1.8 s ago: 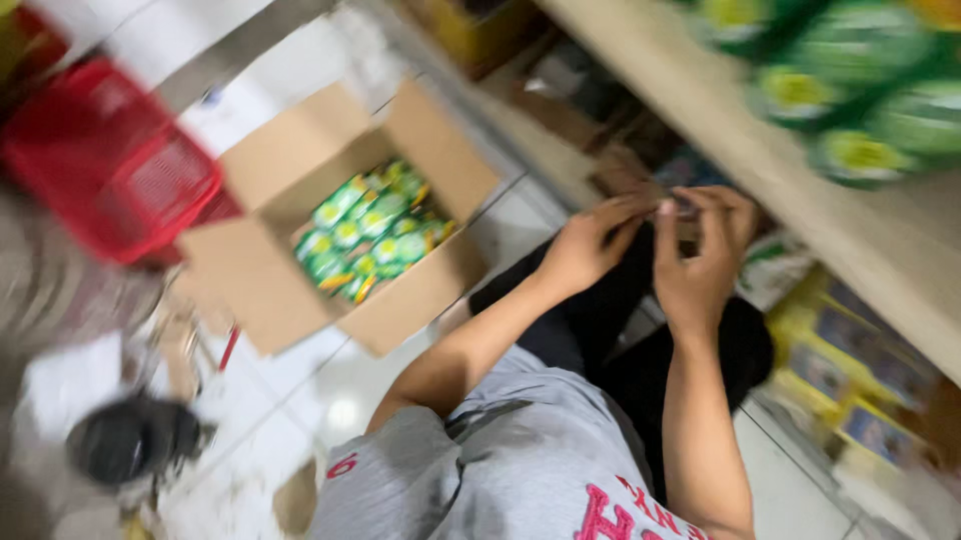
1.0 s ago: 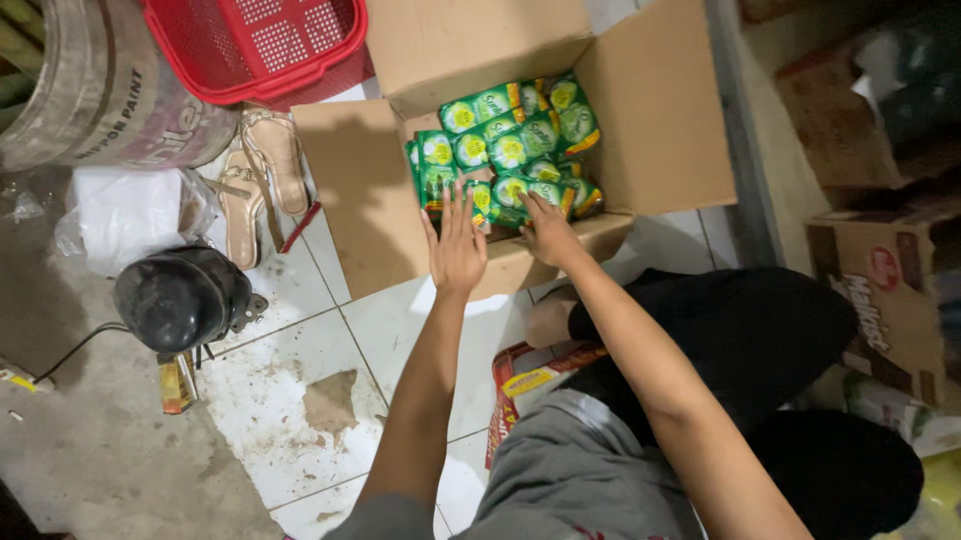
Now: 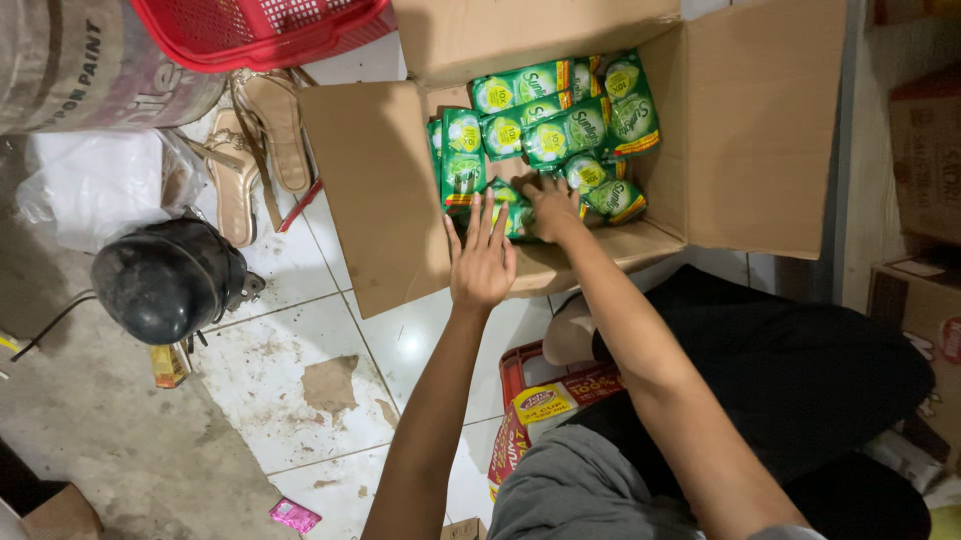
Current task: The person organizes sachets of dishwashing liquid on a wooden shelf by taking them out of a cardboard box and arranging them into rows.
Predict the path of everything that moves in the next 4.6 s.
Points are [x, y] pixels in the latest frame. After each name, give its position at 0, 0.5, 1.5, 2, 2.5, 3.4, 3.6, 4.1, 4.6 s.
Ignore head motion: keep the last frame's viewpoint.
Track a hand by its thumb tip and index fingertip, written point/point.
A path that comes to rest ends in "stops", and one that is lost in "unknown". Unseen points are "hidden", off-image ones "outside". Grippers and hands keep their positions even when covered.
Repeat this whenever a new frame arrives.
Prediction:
bunch of green dishwashing liquid sachets: [548, 198] [548, 202] [546, 184] [563, 188] [565, 193] [561, 200] [604, 206] outside outside
small stack of green dishwashing liquid sachets: [458, 156] [458, 156] [458, 156] [462, 172] [474, 176] [480, 186] [506, 205] [859, 416] outside
left hand: [505, 242]/[503, 205] [502, 242]/[501, 204] [497, 246]/[492, 200] [515, 233]/[461, 198] [521, 218]/[457, 201] [495, 204]/[475, 204] [505, 213]/[490, 210] [769, 392]/[761, 364] outside
right hand: [526, 233]/[524, 189] [551, 207]/[529, 168] [558, 214]/[555, 193] [566, 210]/[583, 201] [565, 211]/[580, 204] [566, 217]/[576, 211] [608, 221]/[613, 214] outside outside

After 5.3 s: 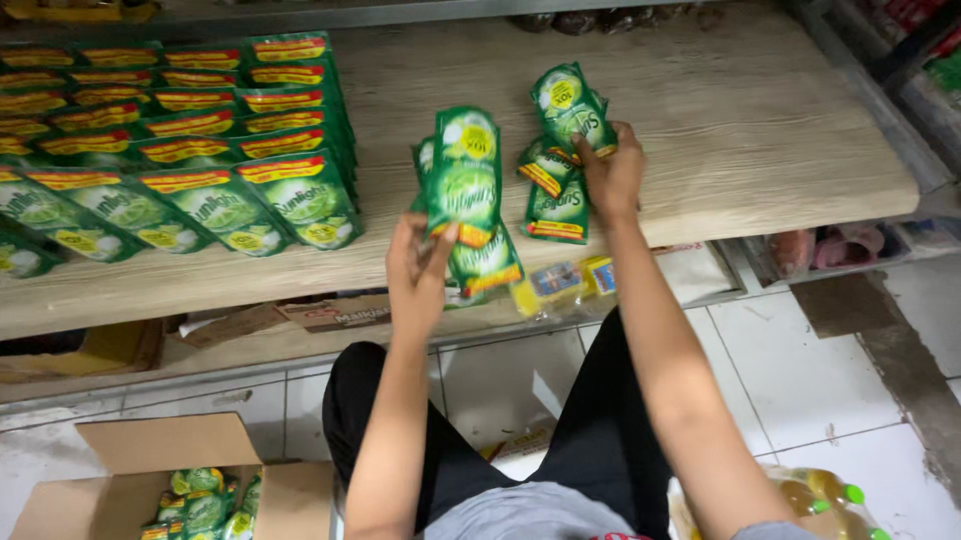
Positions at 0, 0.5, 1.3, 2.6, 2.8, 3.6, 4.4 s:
bunch of green dishwashing liquid sachets: [565, 150] [571, 146] [593, 123] [631, 119] stops
small stack of green dishwashing liquid sachets: [467, 195] [502, 159] [531, 146] [563, 127] stops
green Sunlight sachet: hidden hidden hidden [502, 233] [500, 218] [515, 157] [500, 187]
green Sunlight sachet: [557, 213] [563, 203] [584, 195] [635, 177] stops
left hand: [452, 232]/[440, 230] [484, 176]/[459, 152] [526, 171]/[495, 135] [519, 289]/[488, 233] [502, 261]/[495, 232] [482, 175]/[481, 163] [485, 227]/[471, 196]
right hand: [577, 137]/[601, 127] [585, 123]/[617, 102] [561, 190]/[551, 152] [508, 241]/[515, 222] [503, 224]/[505, 199] [542, 162]/[534, 162] [525, 224]/[525, 199]

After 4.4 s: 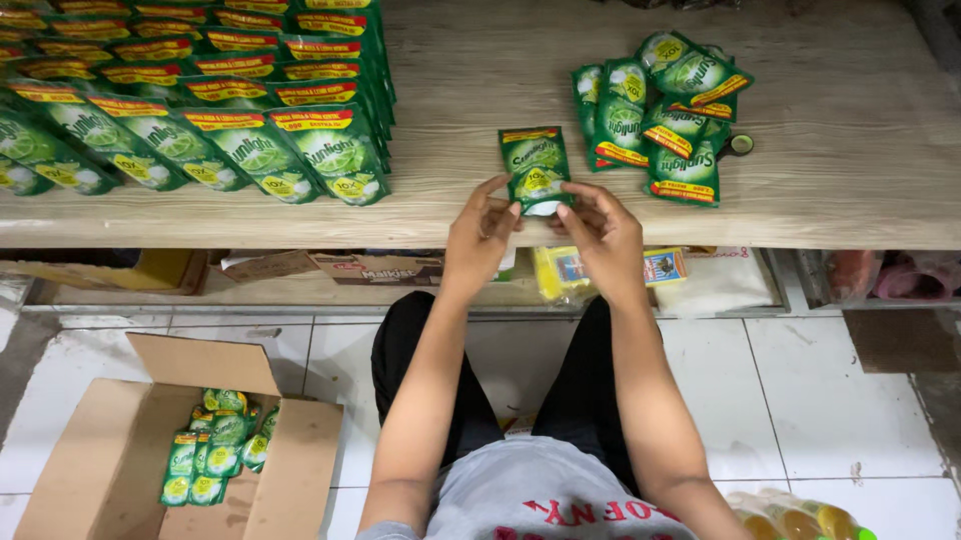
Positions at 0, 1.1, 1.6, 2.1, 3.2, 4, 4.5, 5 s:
green Sunlight sachet: [536, 170] [523, 158] [496, 152] [443, 65] [418, 50] stops
green Sunlight sachet: hidden hidden hidden hidden [603, 132] [520, 212] [530, 227] [562, 189]
left hand: [518, 209]/[508, 175] [474, 220]/[472, 176] [469, 209]/[436, 166] [471, 193]/[455, 161] [462, 188]/[443, 154] [499, 258]/[482, 228] [483, 243]/[535, 204] [511, 237]/[515, 220]
right hand: [559, 211]/[563, 185] [551, 191]/[549, 186] [497, 193]/[518, 176] [454, 105]/[470, 91] [551, 205]/[560, 172] [499, 275]/[499, 255] [543, 255]/[568, 208] [580, 211]/[581, 206]

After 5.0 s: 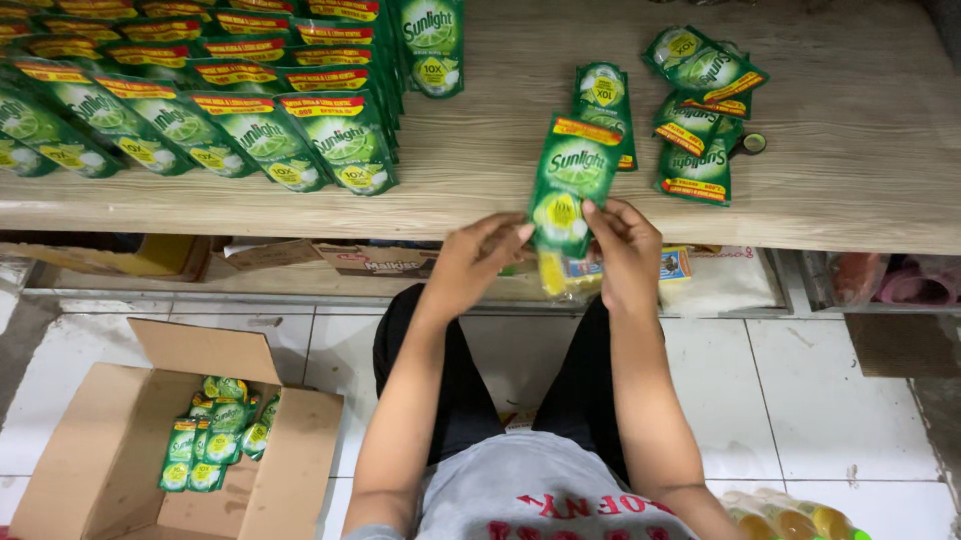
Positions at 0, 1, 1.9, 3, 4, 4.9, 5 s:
green Sunlight sachet: [572, 186] [531, 199] [541, 192] [516, 210] [491, 104] [436, 51] [436, 51]
left hand: [520, 233]/[525, 217] [502, 242]/[511, 250] [518, 245]/[524, 221] [476, 241]/[482, 231] [486, 206]/[462, 173] [493, 211]/[475, 177] [491, 212]/[473, 177]
right hand: [590, 208]/[591, 204] [563, 251]/[576, 220] [566, 243]/[566, 224] [551, 257]/[550, 231] [511, 124]/[507, 121] [504, 142]/[517, 110] [542, 161]/[558, 130]

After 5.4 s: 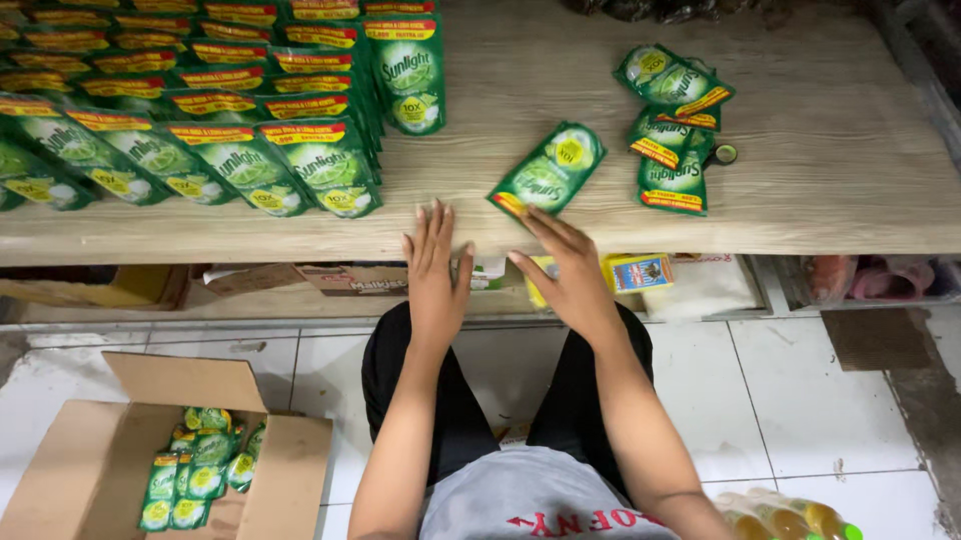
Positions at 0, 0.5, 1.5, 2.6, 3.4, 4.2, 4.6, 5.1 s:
green Sunlight sachet: [548, 171] [514, 205] [494, 227] [507, 233] [517, 234] stops
left hand: [467, 249]/[449, 209] [485, 285]/[475, 249] [506, 294]/[495, 260] [496, 276]/[474, 238] [504, 280]/[484, 243] [503, 279]/[506, 253] [492, 277]/[488, 255] [468, 265]/[472, 249]
right hand: [518, 259]/[530, 219] [528, 262]/[529, 231] [521, 289]/[567, 216] [536, 278]/[549, 236] [553, 274]/[562, 238] [549, 272]/[552, 261] [543, 282]/[559, 256] [532, 275]/[529, 251]

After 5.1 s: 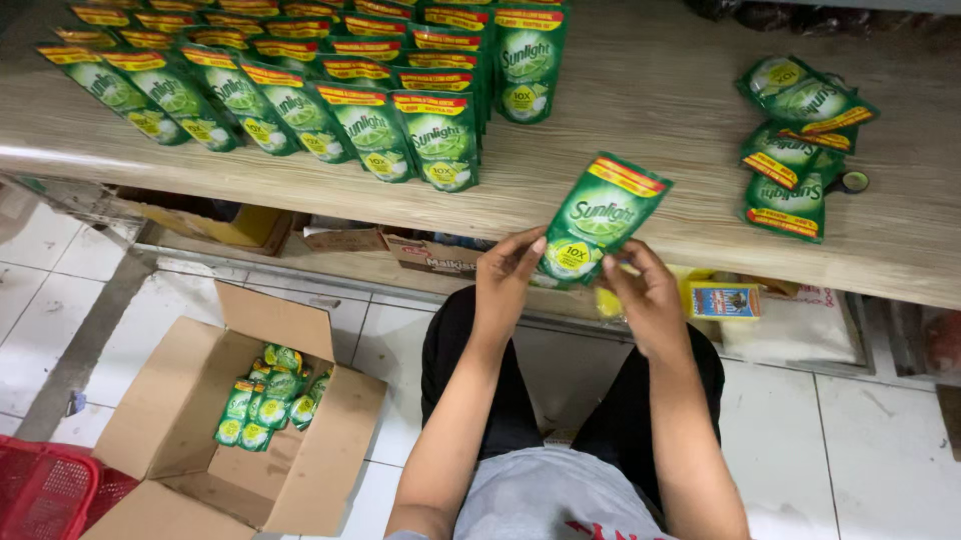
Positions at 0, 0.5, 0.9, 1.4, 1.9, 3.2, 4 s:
green Sunlight sachet: [601, 219] [583, 148] [549, 105] [530, 85] [518, 86] stops
green Sunlight sachet: [787, 206] [787, 206] [787, 206] [787, 206] [787, 206] [637, 208] [583, 263]
left hand: [542, 243]/[548, 229] [549, 218]/[522, 179] [553, 225]/[539, 190] [554, 221]/[543, 188] [640, 255]/[641, 208] [610, 266]/[612, 239] [554, 270]/[562, 256]
right hand: [605, 264]/[605, 240] [609, 161]/[602, 159] [550, 138]/[571, 122] [540, 132]/[562, 104] [762, 232]/[797, 206] [623, 267]/[656, 221] [622, 242]/[624, 228]

